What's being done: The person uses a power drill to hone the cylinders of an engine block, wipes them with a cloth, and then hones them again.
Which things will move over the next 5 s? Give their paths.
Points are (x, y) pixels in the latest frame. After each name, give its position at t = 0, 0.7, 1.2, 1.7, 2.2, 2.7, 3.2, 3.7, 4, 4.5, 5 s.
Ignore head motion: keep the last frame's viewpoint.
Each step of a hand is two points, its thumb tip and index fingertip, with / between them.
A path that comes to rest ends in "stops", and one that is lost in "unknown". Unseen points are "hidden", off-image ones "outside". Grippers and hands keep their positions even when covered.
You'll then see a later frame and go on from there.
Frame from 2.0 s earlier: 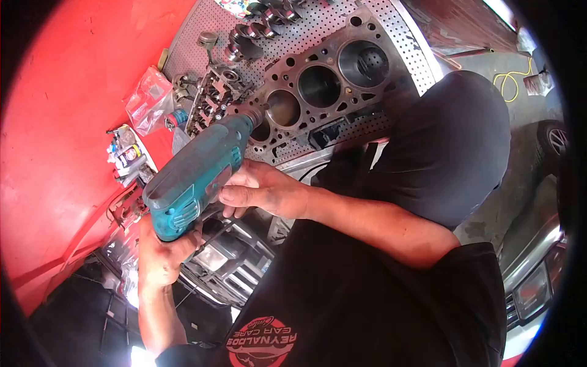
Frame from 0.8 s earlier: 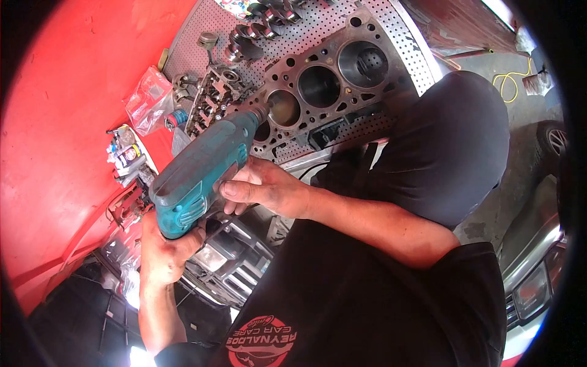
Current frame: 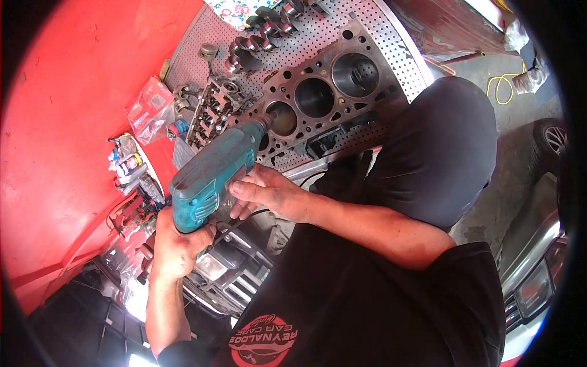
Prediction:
teal power drill with honing attachment: (213, 174) (192, 208) (175, 230) (190, 233) (196, 230) (400, 244) (428, 219) (418, 192) (410, 191) (457, 192) (473, 149)
left hand: (211, 230)/(212, 221) (195, 262)/(193, 226) (197, 261)/(198, 232) (209, 259)/(210, 232) (242, 254)/(229, 236) (230, 152)/(244, 124) (278, 177)/(287, 135) (286, 173)/(295, 131) (217, 145)/(219, 115) (257, 151)/(279, 114) (264, 138)/(273, 118)
right hand: (231, 184)/(223, 180) (229, 244)/(219, 214) (277, 183)/(275, 170) (280, 106)/(272, 92) (172, 246)/(188, 219) (442, 261)/(386, 193) (493, 222)/(414, 165) (472, 179)/(403, 131) (459, 162)/(410, 126) (489, 146)/(432, 129) (510, 120)/(450, 110)

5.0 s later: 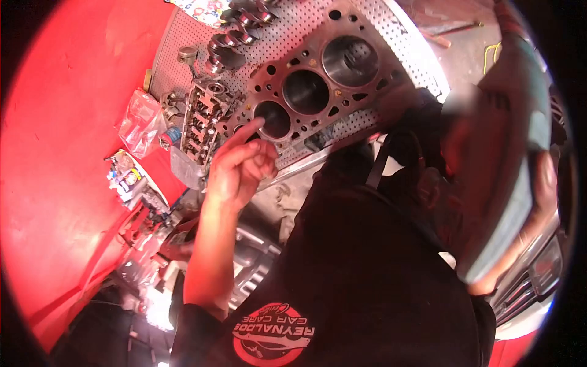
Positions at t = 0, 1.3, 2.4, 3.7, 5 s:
teal power drill with honing attachment: (500, 156) (453, 123) (443, 109) (416, 152) (421, 123)
left hand: (255, 147)/(263, 121) (251, 144)/(249, 131) (267, 158)/(274, 125) (266, 96)/(260, 56) (281, 133)/(279, 113)
right hand: (544, 127)/(470, 104) (491, 85)/(434, 60) (464, 71)/(423, 56) (437, 133)/(398, 93) (432, 88)/(398, 68)

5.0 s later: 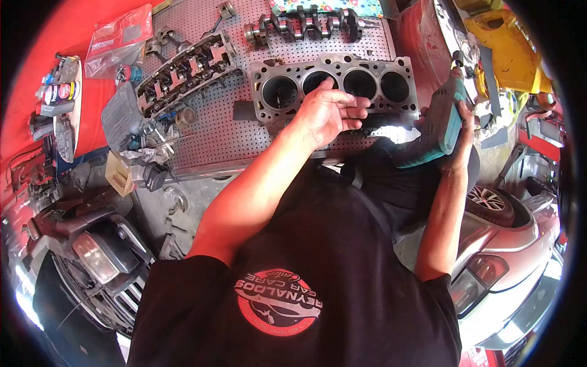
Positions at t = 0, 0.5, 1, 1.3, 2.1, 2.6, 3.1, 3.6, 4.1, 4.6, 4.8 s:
teal power drill with honing attachment: (442, 121) (442, 119) (441, 121) (413, 141) (374, 216) (382, 213) (254, 193) (204, 134) (219, 90) (220, 87) (227, 86)
left hand: (349, 95)/(341, 85) (348, 101)/(331, 81) (352, 119)/(353, 98) (382, 197)/(378, 129) (330, 243)/(323, 194) (326, 247)/(331, 202) (243, 245)/(245, 207) (196, 222)/(193, 170) (202, 156)/(197, 135) (192, 157)/(197, 131) (203, 145)/(204, 125)
right hand: (463, 103)/(435, 99) (462, 100)/(433, 98) (464, 100)/(436, 96) (452, 119)/(410, 100) (328, 86)/(348, 79) (336, 82)/(347, 70) (274, 163)/(300, 137) (209, 126)/(206, 90) (223, 89)/(234, 49) (232, 84)/(243, 47) (231, 90)/(247, 51)

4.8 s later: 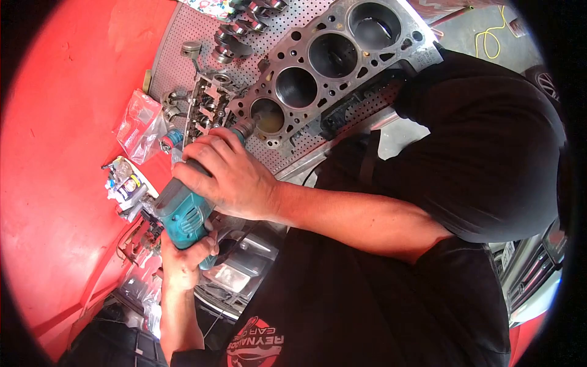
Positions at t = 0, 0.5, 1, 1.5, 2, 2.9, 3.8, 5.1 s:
teal power drill with honing attachment: (195, 191) (187, 199) (203, 179) (198, 184) (202, 183) (192, 205) (227, 158) (231, 156)
left hand: (209, 240)/(206, 221) (201, 250)/(193, 229) (214, 228)/(209, 209) (213, 234)/(208, 215) (217, 230)/(211, 212) (208, 255)/(201, 233) (239, 197)/(242, 184) (240, 199)/(241, 192)
right hand: (201, 189)/(178, 168) (185, 198)/(165, 176) (204, 174)/(185, 154) (201, 182)/(183, 160) (203, 180)/(187, 159) (192, 203)/(171, 184) (232, 159)/(216, 130) (252, 156)/(232, 121)

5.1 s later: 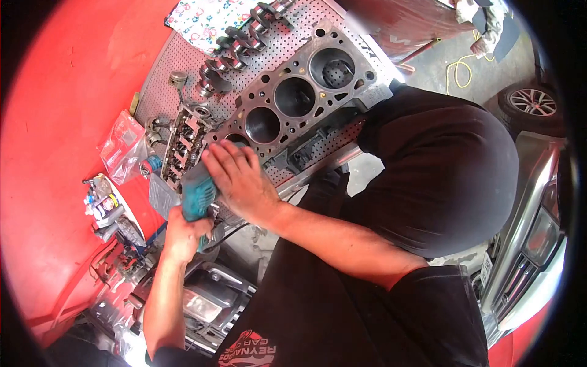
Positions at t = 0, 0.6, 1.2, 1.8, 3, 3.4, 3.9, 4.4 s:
teal power drill with honing attachment: (204, 182) (172, 229) (188, 212) (190, 206) (209, 171) (211, 166) (190, 200) (176, 224)
left hand: (209, 221)/(210, 215) (181, 270)/(180, 255) (198, 254)/(198, 246) (199, 247)/(200, 239) (219, 208)/(221, 204) (221, 204)/(222, 200) (199, 244)/(199, 231) (187, 269)/(183, 251)
right hand: (222, 183)/(206, 151) (184, 230)/(161, 208) (204, 213)/(181, 193) (202, 210)/(183, 187) (225, 171)/(214, 143) (228, 166)/(217, 136) (200, 202)/(185, 178) (184, 227)/(164, 202)

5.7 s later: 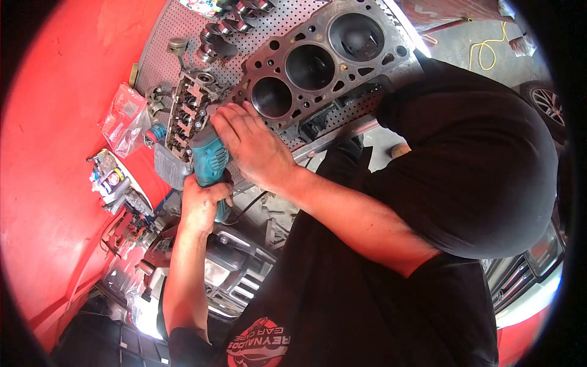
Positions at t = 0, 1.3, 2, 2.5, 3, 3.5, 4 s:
teal power drill with honing attachment: (213, 149) (174, 214) (187, 195) (215, 150) (198, 179) (176, 212) (171, 218)
left hand: (228, 186)/(229, 180) (190, 259)/(182, 238) (199, 238)/(198, 220) (228, 189)/(229, 183) (210, 213)/(210, 200) (187, 257)/(181, 236) (183, 259)/(173, 240)
right hand: (231, 145)/(218, 115) (185, 209)/(156, 192) (200, 185)/(177, 165) (230, 143)/(219, 115) (208, 178)/(189, 150) (187, 215)/(155, 200) (181, 222)/(150, 205)

